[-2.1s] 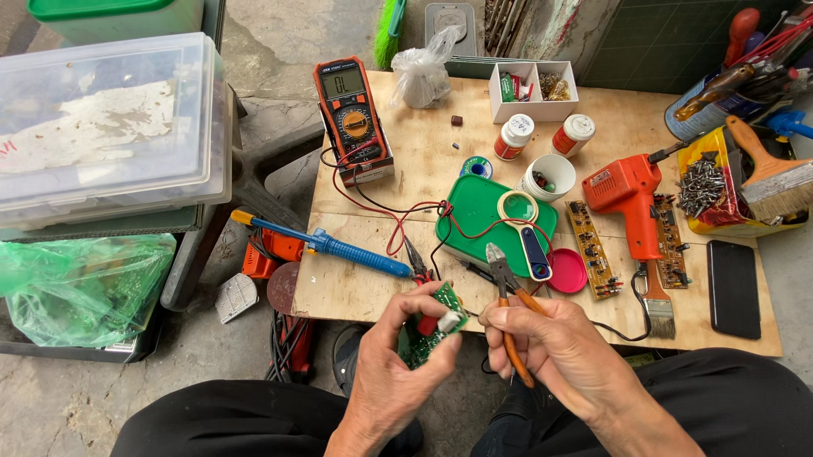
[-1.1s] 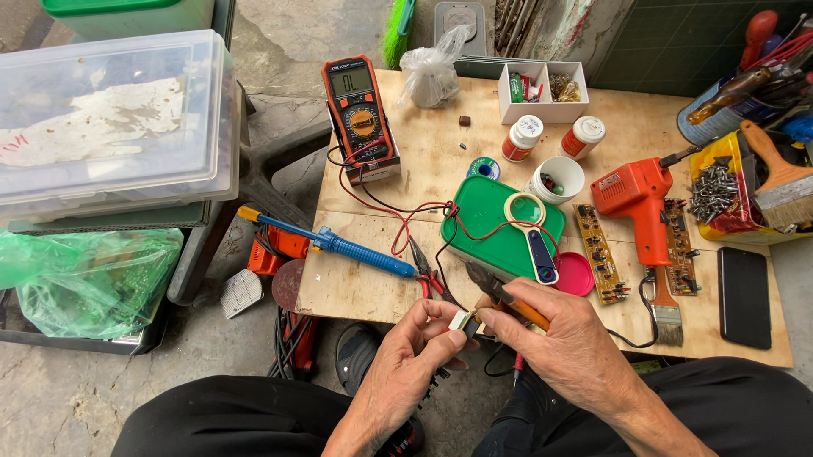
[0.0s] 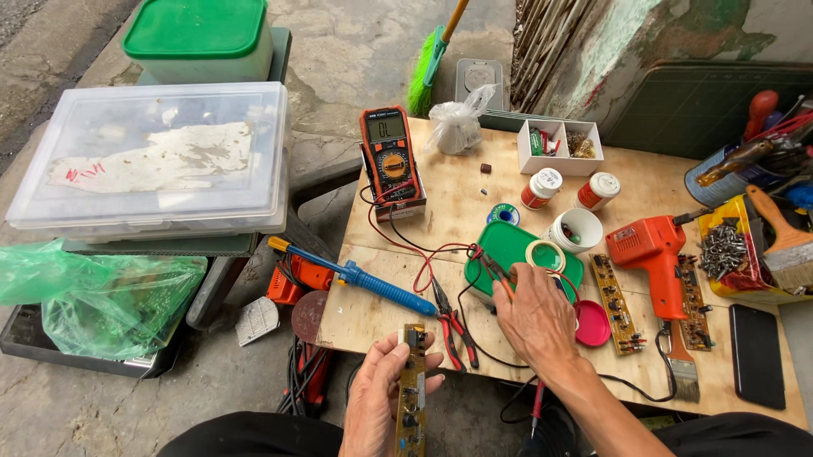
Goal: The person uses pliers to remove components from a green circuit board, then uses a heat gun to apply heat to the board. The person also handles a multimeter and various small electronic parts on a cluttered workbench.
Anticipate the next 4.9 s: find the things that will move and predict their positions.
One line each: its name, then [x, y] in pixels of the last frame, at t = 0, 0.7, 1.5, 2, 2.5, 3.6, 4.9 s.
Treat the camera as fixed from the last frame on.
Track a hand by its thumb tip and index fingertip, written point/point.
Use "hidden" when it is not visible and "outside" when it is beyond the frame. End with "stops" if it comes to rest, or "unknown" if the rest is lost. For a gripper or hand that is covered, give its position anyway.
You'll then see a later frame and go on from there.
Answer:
green and tan circuit board with white connector: [412, 391] [408, 381] [466, 296] [473, 314] [486, 326] [454, 312] [430, 296]
red and black needle-nose pliers: [450, 322] [450, 314] [551, 348] [583, 357] [580, 373] [598, 394] [594, 396]
left hand: [402, 344]/[413, 336] [398, 328]/[408, 326] [461, 308]/[470, 288] [471, 323]/[477, 306] [482, 330]/[491, 315] [490, 350]/[501, 327] [484, 348]/[494, 344]
right hand: [496, 286]/[513, 275] [455, 337]/[467, 342] [531, 380]/[501, 380] [560, 384]/[573, 421] [559, 396]/[545, 424] [580, 421]/outside [563, 417]/outside

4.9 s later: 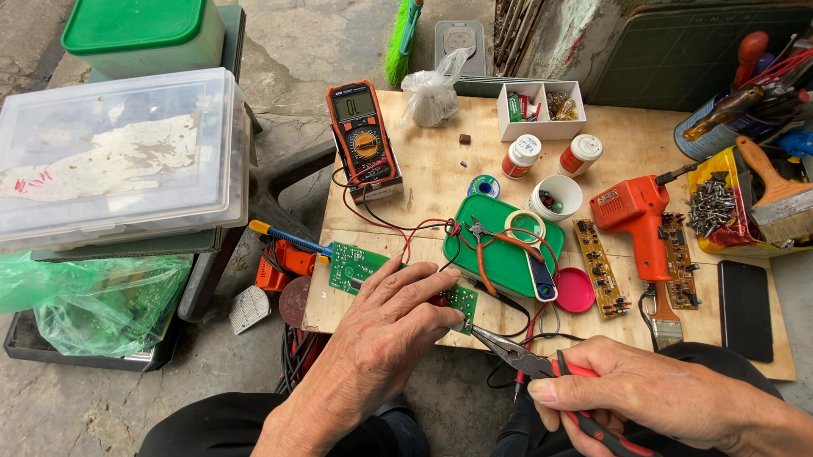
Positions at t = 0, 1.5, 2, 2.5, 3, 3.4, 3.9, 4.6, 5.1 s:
green and tan circuit board with white connector: [387, 279] [424, 308] [424, 308] [426, 316] [445, 324] stops
red and black needle-nose pliers: [544, 371] [487, 348] [493, 349] [502, 353] [513, 368] [511, 369] [513, 372] [511, 375] [507, 369]
left hand: [444, 327]/[453, 323] [442, 320]/[429, 301] [444, 324]/[432, 305] [440, 327]/[432, 303] [443, 334]/[453, 312] [444, 338]/[453, 316] [448, 338]/[459, 321] stops
right hand: [526, 389]/[560, 432] [468, 374]/[469, 347] [478, 377]/[490, 336] [481, 377]/[478, 372] [499, 385]/[497, 416] [499, 388]/[503, 422] [510, 391]/[513, 426] [511, 391]/[521, 429] [505, 385]/[525, 425]

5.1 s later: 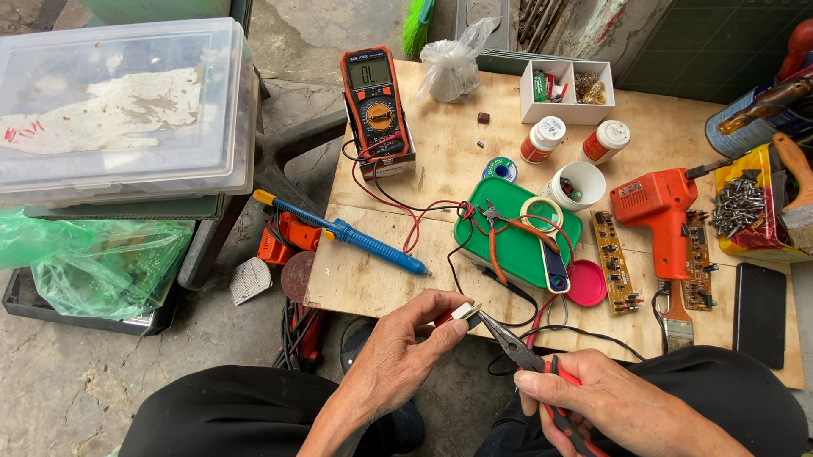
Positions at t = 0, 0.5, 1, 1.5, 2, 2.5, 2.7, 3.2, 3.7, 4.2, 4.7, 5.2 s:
green and tan circuit board with white connector: [460, 316] [429, 344] [449, 341] [454, 345] [451, 348] [420, 335] [411, 331] [403, 318] [401, 339] [413, 325] [421, 314] [440, 284]
red and black needle-nose pliers: [532, 364] [473, 291] [475, 283] [475, 283] [475, 283] [458, 287] [456, 282] [499, 309] [480, 362] [480, 369] [492, 339] [512, 285]
left hand: [462, 325]/[471, 308] [421, 293]/[435, 281] [431, 291]/[453, 284] [433, 296]/[467, 291] [429, 303]/[466, 299] [411, 289]/[419, 278] [412, 291]/[419, 279] [397, 299]/[410, 285] [396, 309]/[419, 294] [406, 323]/[427, 306] [413, 297]/[438, 286] [436, 264]/[456, 259]
right hand: [517, 377]/[535, 418] [472, 311]/[489, 297] [647, 264]/[703, 239] [642, 252]/[691, 226] [639, 251]/[687, 227] [463, 309]/[476, 276] [464, 305]/[474, 274] [517, 332]/[489, 318] [510, 377]/[486, 379] [501, 376]/[496, 404] [508, 345]/[505, 378] [523, 300]/[526, 339]

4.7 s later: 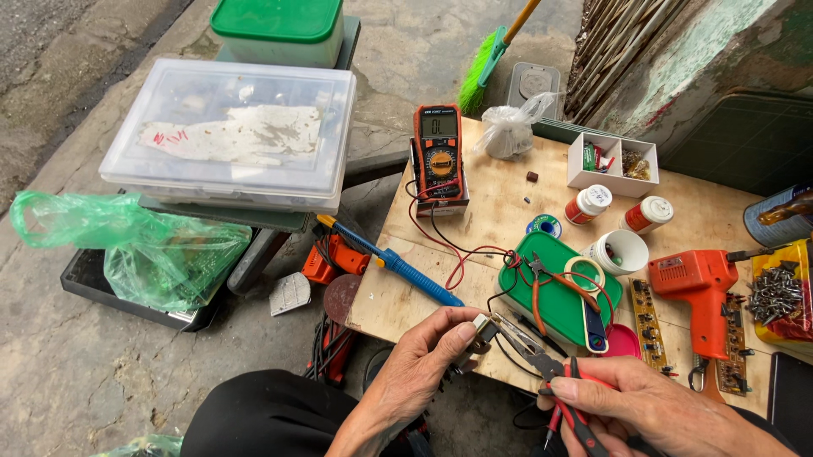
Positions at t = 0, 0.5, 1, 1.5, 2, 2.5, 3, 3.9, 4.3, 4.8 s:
green and tan circuit board with white connector: [473, 343] [489, 319] [499, 313] [502, 314] [504, 304] [502, 299] [496, 293] [494, 323] [485, 347] [485, 314]
red and black needle-nose pliers: [553, 371] [575, 325] [581, 314] [582, 319] [579, 316] [566, 321] [550, 310] [555, 337] [538, 358] [533, 394]
left hand: [469, 325]/[489, 319] [489, 299]/[505, 298] [499, 293]/[517, 292] [499, 295]/[518, 293] [500, 295]/[517, 292] [499, 294]/[512, 288] [492, 287]/[503, 281] [498, 299]/[507, 286] [491, 333]/[474, 295] [486, 350]/[457, 318]
right hand: [552, 385]/[544, 419] [569, 345]/[568, 384] [582, 335]/[606, 368] [584, 340]/[596, 374] [581, 341]/[588, 379] [565, 346]/[576, 384] [543, 337]/[565, 385] [551, 362]/[548, 393] [533, 392]/[526, 403] [557, 427]/[528, 371]

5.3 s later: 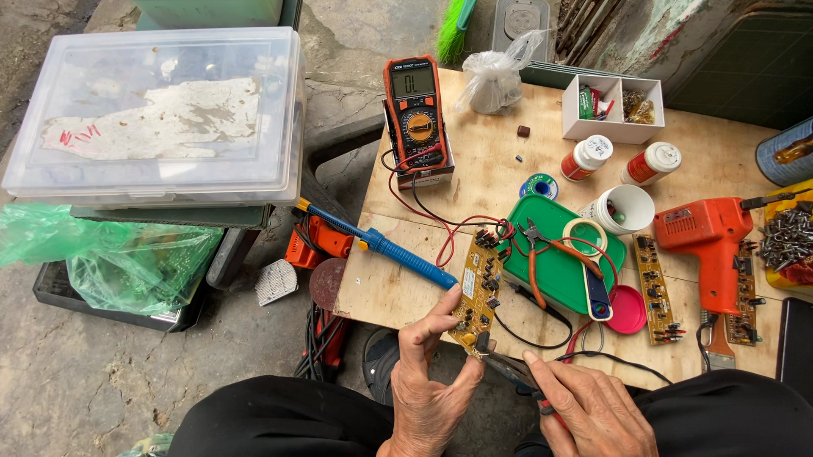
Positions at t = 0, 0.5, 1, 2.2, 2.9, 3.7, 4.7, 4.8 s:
green and tan circuit board with white connector: [478, 292] [467, 291] [462, 300] [474, 321] [492, 355] [496, 371] [491, 329] [493, 333]
red and black needle-nose pliers: [535, 394] [534, 392] [529, 391] [532, 388] [535, 375] [533, 380] [577, 405] [575, 407]
left hand: [476, 352]/[453, 325] [475, 344]/[464, 324] [468, 345]/[464, 319] [479, 346]/[465, 300] [478, 332]/[463, 289] [467, 327]/[465, 292] [485, 368]/[494, 316] [488, 374]/[501, 321]
right hand: [563, 400]/[530, 353] [552, 409]/[529, 354] [547, 407]/[527, 361] [525, 406]/[520, 368] [528, 397]/[531, 363] [525, 399]/[522, 366] [576, 421]/[580, 456] [574, 424]/outside

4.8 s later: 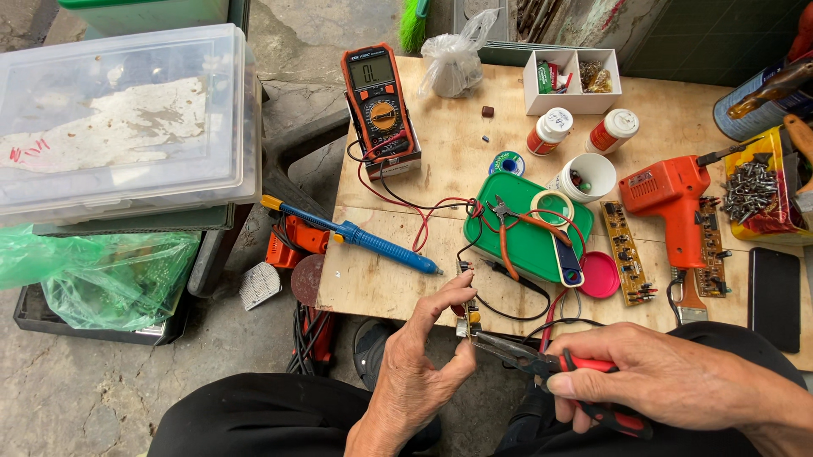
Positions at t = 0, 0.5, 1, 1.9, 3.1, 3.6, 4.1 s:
green and tan circuit board with white connector: [466, 305] [472, 322] [473, 322] [471, 320] [442, 309] [439, 310] [436, 309]
red and black needle-nose pliers: [550, 367] [555, 380] [555, 379] [564, 375] [512, 358] [503, 366] [501, 366]
left hand: [465, 345]/[472, 292] [461, 364]/[482, 313] [461, 366]/[483, 316] [475, 346]/[473, 291] [459, 326]/[439, 283] [450, 329]/[437, 287] [447, 327]/[435, 285]
right hand: [550, 383]/[562, 416] [550, 391]/[587, 421] [551, 391]/[590, 415] [564, 384]/[576, 425] [496, 362]/[521, 411] [493, 367]/[500, 392] [492, 362]/[488, 388]

